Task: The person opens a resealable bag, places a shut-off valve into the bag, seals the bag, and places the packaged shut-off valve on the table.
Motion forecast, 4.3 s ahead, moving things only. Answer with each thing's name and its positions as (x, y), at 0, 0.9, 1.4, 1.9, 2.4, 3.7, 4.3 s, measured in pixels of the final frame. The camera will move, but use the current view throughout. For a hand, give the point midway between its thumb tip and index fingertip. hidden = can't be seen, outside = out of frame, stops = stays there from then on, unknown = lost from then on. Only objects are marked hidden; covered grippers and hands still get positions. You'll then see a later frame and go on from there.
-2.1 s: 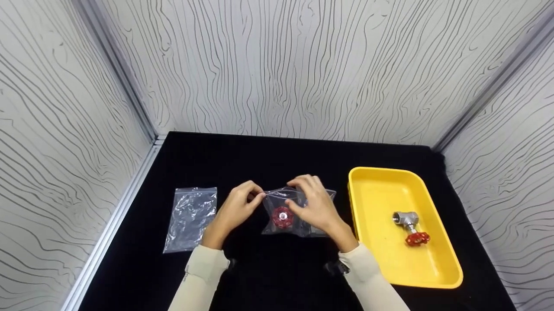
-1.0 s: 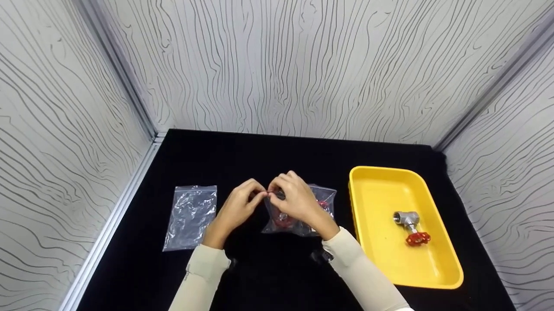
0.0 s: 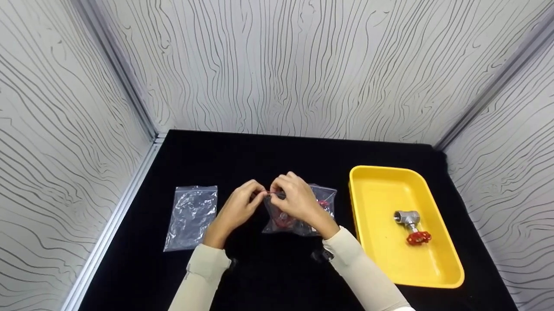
right hand: (281, 201) (285, 201) (291, 202) (293, 202) (295, 203) (305, 204) (308, 203)

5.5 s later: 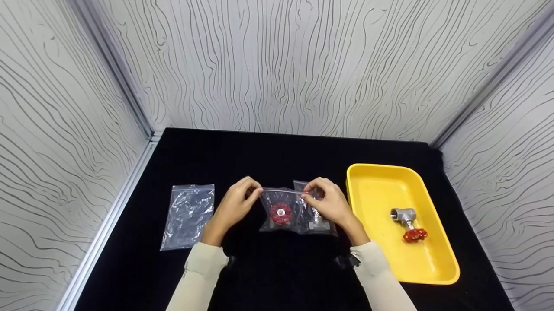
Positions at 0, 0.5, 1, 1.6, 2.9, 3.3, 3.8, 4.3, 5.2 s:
left hand: (269, 197) (269, 197) (270, 198) (270, 198) (285, 219) (285, 220) (285, 219) (284, 217) (277, 208)
right hand: (311, 201) (314, 201) (314, 200) (300, 215) (294, 220) (293, 221) (291, 218) (289, 215) (286, 209)

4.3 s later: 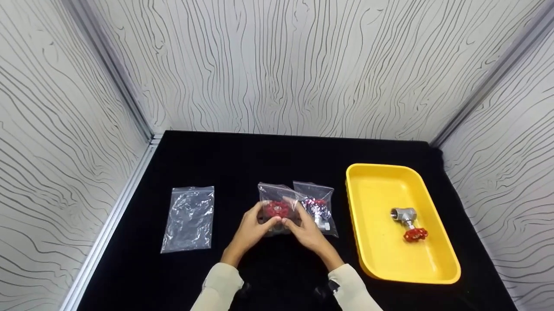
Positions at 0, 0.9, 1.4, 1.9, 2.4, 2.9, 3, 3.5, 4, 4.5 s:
clear zip bag containing a red-handled valve: (279, 208) (274, 206) (272, 205) stops
left hand: (284, 218) (276, 209) (274, 209) (272, 209) (270, 209) (270, 211) (270, 211) (267, 210) (266, 210) (262, 210)

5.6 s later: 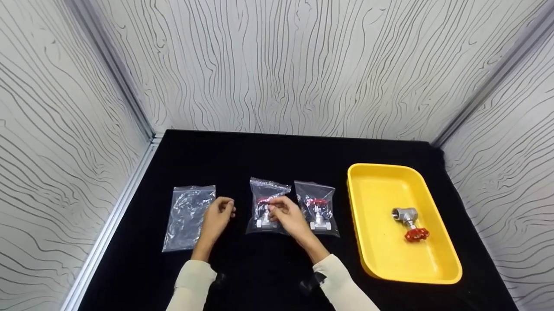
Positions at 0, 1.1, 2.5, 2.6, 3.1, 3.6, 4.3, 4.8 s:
empty clear zip bag: (190, 218) (190, 218) (193, 217) (197, 217) (201, 219) (205, 218) (214, 214) (224, 210)
left hand: (240, 210) (215, 212) (184, 220) (184, 219) (185, 221) (193, 220) (205, 216) (214, 213)
right hand: (276, 213) (254, 219) (234, 228) (234, 228) (234, 228) (236, 226) (241, 221) (252, 215)

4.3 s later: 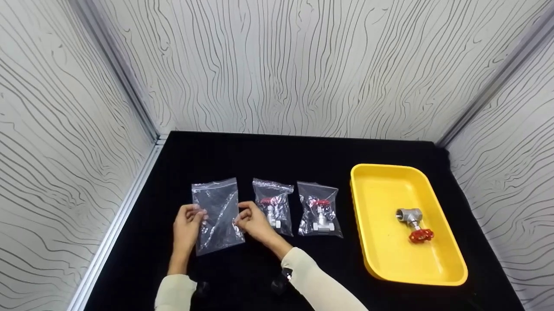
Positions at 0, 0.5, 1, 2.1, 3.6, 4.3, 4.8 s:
empty clear zip bag: (217, 215) (227, 211) (240, 208) (262, 213) (270, 226) (277, 232) (279, 227)
left hand: (209, 217) (217, 214) (228, 211) (253, 212) (265, 210) (280, 215) (282, 220)
right hand: (244, 221) (255, 215) (268, 215) (290, 210) (299, 217) (300, 226) (304, 227)

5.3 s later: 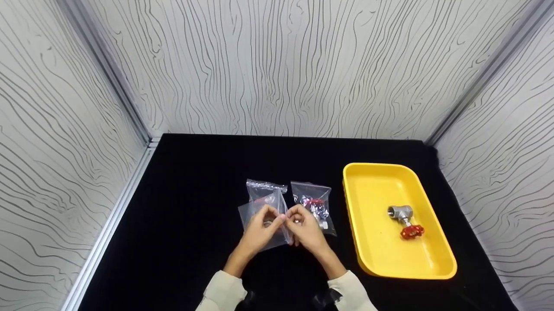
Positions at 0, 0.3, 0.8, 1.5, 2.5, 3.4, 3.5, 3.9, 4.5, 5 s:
empty clear zip bag: (266, 221) (266, 222) (265, 221) (270, 219) (269, 225) (270, 229) (271, 229) (271, 233) stops
left hand: (289, 224) (286, 223) (285, 225) (271, 218) (282, 220) (280, 229) stops
right hand: (291, 226) (289, 226) (294, 222) (304, 216) (300, 220) (305, 217) (305, 216) (311, 210) (326, 202) (340, 197)

